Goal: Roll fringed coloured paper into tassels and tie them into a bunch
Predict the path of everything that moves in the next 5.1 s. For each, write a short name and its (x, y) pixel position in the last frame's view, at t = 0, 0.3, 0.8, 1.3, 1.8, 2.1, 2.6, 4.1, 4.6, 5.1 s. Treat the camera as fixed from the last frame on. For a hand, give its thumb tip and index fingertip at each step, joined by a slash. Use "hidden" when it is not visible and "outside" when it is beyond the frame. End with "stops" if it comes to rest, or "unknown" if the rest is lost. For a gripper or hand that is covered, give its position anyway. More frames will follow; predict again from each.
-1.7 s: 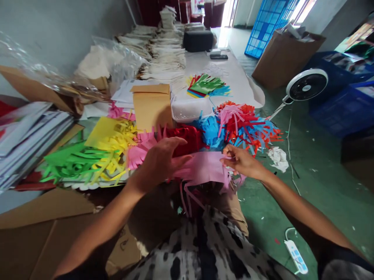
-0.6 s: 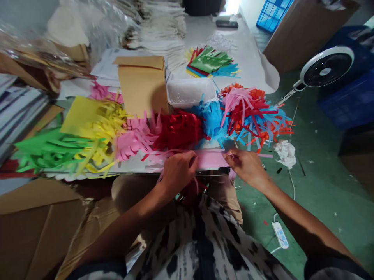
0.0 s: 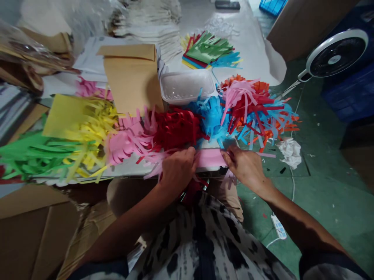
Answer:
left hand: (196, 155)/(192, 155) (208, 166)/(216, 163) (175, 167)/(181, 172) (209, 168)/(217, 163) (201, 164)/(201, 165) (199, 164)/(198, 166) (194, 157)/(189, 162) (202, 164)/(204, 162) (195, 159)/(190, 159) (199, 157)/(198, 154)
right hand: (222, 152)/(228, 155) (240, 149)/(239, 144) (237, 171)/(226, 165) (232, 170)/(223, 162) (223, 159)/(223, 157) (220, 162)/(224, 162) (221, 157)/(227, 160) (213, 164)/(213, 162) (223, 158)/(226, 162) (223, 161)/(216, 157)

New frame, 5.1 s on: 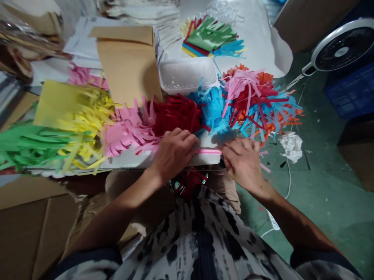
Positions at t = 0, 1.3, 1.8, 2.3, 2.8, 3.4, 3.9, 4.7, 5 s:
pink fringed paper tassel: (210, 151) (209, 149) (209, 149) (209, 149) (199, 158) (190, 157) (178, 158) (161, 168) (164, 207)
left hand: (199, 150)/(198, 147) (199, 149)/(195, 149) (201, 154)/(203, 152) (208, 152)/(206, 157) (205, 159)/(201, 158) (203, 131)/(198, 134) (179, 132)/(178, 126) (161, 143)/(165, 143) (181, 190)/(179, 183)
right hand: (224, 154)/(216, 150) (219, 149)/(223, 151) (221, 154)/(214, 151) (214, 149)/(213, 153) (211, 152)/(204, 152) (204, 121)/(200, 132) (179, 79)/(174, 84) (166, 104)/(169, 102) (187, 184)/(184, 183)

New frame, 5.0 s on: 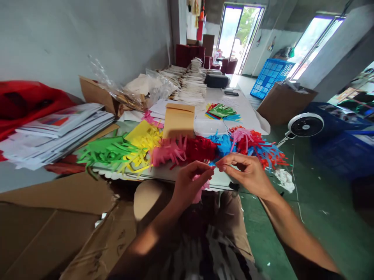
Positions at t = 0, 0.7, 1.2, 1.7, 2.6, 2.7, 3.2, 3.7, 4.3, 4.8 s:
pink fringed paper tassel: (202, 187) (220, 261) (222, 276) (218, 262) (220, 242) (219, 229) (238, 129) (242, 133) stops
yellow fringed paper tassel: (142, 135) (142, 135) (142, 135) (142, 135) (142, 135) (142, 135) (142, 135) (143, 137) (191, 132) (222, 151)
left hand: (215, 171)/(212, 172) (250, 231)/(245, 230) (253, 252)/(241, 240) (240, 245)/(231, 225) (225, 232)/(219, 246) (223, 227)/(217, 241) (196, 198)/(196, 206) (132, 134)/(129, 132) (191, 117)/(183, 123) (229, 145)/(222, 136)
right hand: (220, 165)/(217, 167) (257, 232)/(251, 232) (254, 252)/(250, 247) (248, 235)/(243, 236) (241, 224)/(238, 226) (235, 226)/(231, 222) (253, 133)/(248, 126) (226, 142)/(220, 135) (192, 133)/(199, 117) (237, 149)/(230, 138)

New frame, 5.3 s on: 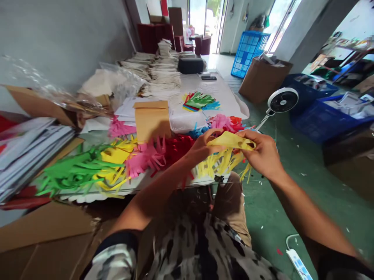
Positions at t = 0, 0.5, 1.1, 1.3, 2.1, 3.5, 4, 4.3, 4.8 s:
yellow fringed paper tassel: (228, 145) (224, 144) (214, 175) (212, 173) (207, 172) (213, 169) (205, 168) (211, 170) (211, 170)
left hand: (223, 149)/(223, 133) (206, 140)/(211, 135) (204, 194)/(212, 181) (207, 187)/(211, 182) (197, 171)/(196, 173) (213, 187)/(216, 177) (186, 171)/(184, 173) (206, 178)/(210, 173) (207, 176)/(207, 174)
right hand: (241, 148)/(231, 143) (254, 150)/(243, 140) (224, 186)/(217, 175) (221, 187)/(213, 181) (213, 165)/(222, 172) (227, 190)/(219, 174) (217, 182)/(213, 170) (217, 179)/(213, 171) (216, 175)/(212, 169)

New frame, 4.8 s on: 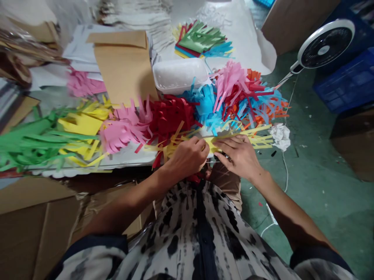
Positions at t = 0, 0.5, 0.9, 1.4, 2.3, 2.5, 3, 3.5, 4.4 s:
left hand: (204, 153)/(205, 150) (200, 155)/(205, 150) (193, 151)/(191, 155) (194, 149)/(195, 145) (198, 152)/(197, 151) (200, 150)/(201, 148) (193, 145)/(190, 148) (200, 146)/(204, 145) (203, 146)/(202, 147)
right hand: (216, 152)/(212, 144) (219, 155)/(214, 154) (219, 150)/(222, 151) (217, 147)/(221, 148) (213, 153)/(209, 151) (213, 150)/(213, 150) (221, 146)/(222, 147) (220, 146)/(218, 145) (215, 148)/(216, 147)

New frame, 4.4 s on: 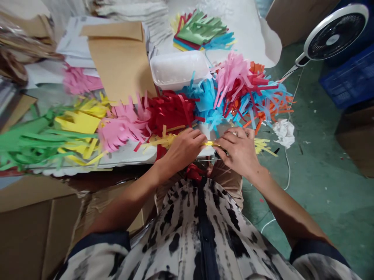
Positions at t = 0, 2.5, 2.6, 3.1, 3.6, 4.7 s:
yellow fringed paper tassel: (210, 143) (208, 138) (208, 138) (187, 170) (194, 182) (179, 193)
left hand: (203, 144)/(202, 145) (199, 141)/(198, 145) (203, 141)/(203, 143) (199, 155)/(192, 159) (199, 164)/(192, 164) (188, 169)/(183, 166)
right hand: (216, 146)/(216, 145) (204, 140)/(204, 132) (207, 140)/(206, 138) (215, 153)/(205, 152) (199, 152)/(201, 160) (178, 164)/(182, 169)

